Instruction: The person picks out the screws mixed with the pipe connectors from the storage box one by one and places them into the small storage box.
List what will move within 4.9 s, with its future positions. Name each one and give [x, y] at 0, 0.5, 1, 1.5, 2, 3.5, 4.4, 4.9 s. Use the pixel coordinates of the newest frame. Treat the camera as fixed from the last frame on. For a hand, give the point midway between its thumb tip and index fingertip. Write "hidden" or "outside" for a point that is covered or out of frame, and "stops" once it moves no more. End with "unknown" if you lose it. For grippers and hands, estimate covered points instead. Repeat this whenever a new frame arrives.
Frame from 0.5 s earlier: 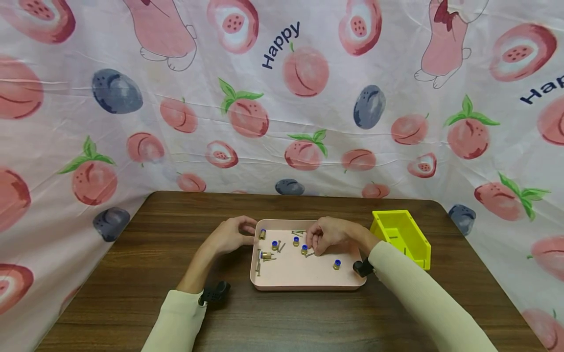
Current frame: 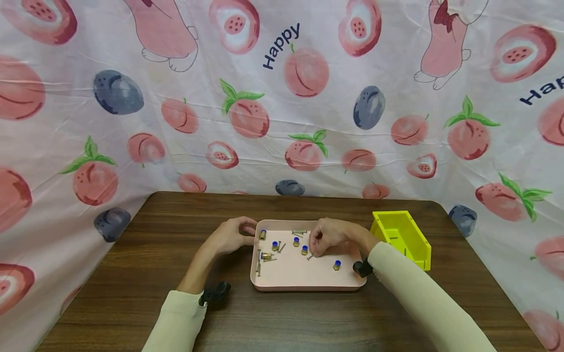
small metal screw: [311, 256] [311, 254] [313, 248] [321, 235] [325, 223] [358, 203] [393, 211] [397, 218]
right hand: [304, 253] [306, 251] [308, 245] [315, 232] [317, 224] [350, 205] [388, 212] [392, 219]

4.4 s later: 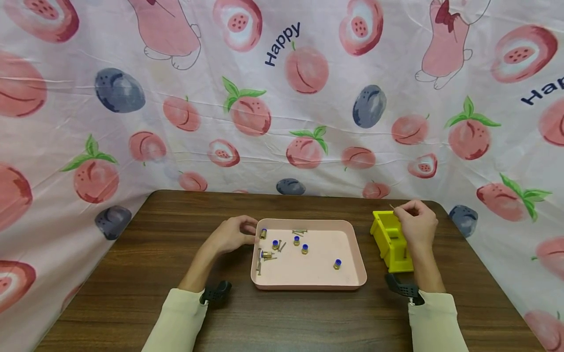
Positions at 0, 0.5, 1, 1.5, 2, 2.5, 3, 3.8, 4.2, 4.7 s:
small metal screw: [392, 207] [397, 214] [400, 219] [400, 218] hidden hidden hidden [397, 242] stops
right hand: [388, 208] [392, 216] [396, 216] [396, 216] [395, 214] [386, 205] [362, 199] [318, 198] [306, 213] [298, 228]

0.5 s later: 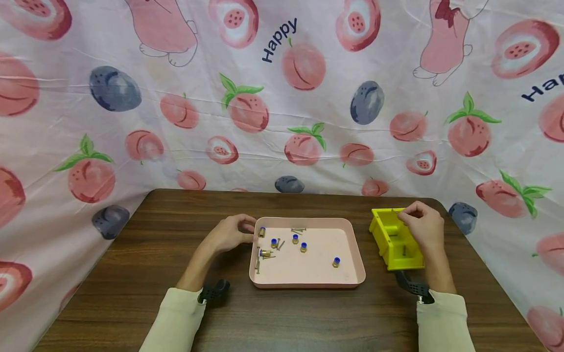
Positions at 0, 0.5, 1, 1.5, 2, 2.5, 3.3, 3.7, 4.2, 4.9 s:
small metal screw: [396, 212] [399, 217] [399, 216] hidden hidden hidden [396, 240] stops
right hand: [391, 214] [395, 214] [395, 214] [395, 212] [385, 203] [361, 198] [316, 196] [304, 211] [297, 227] [299, 233]

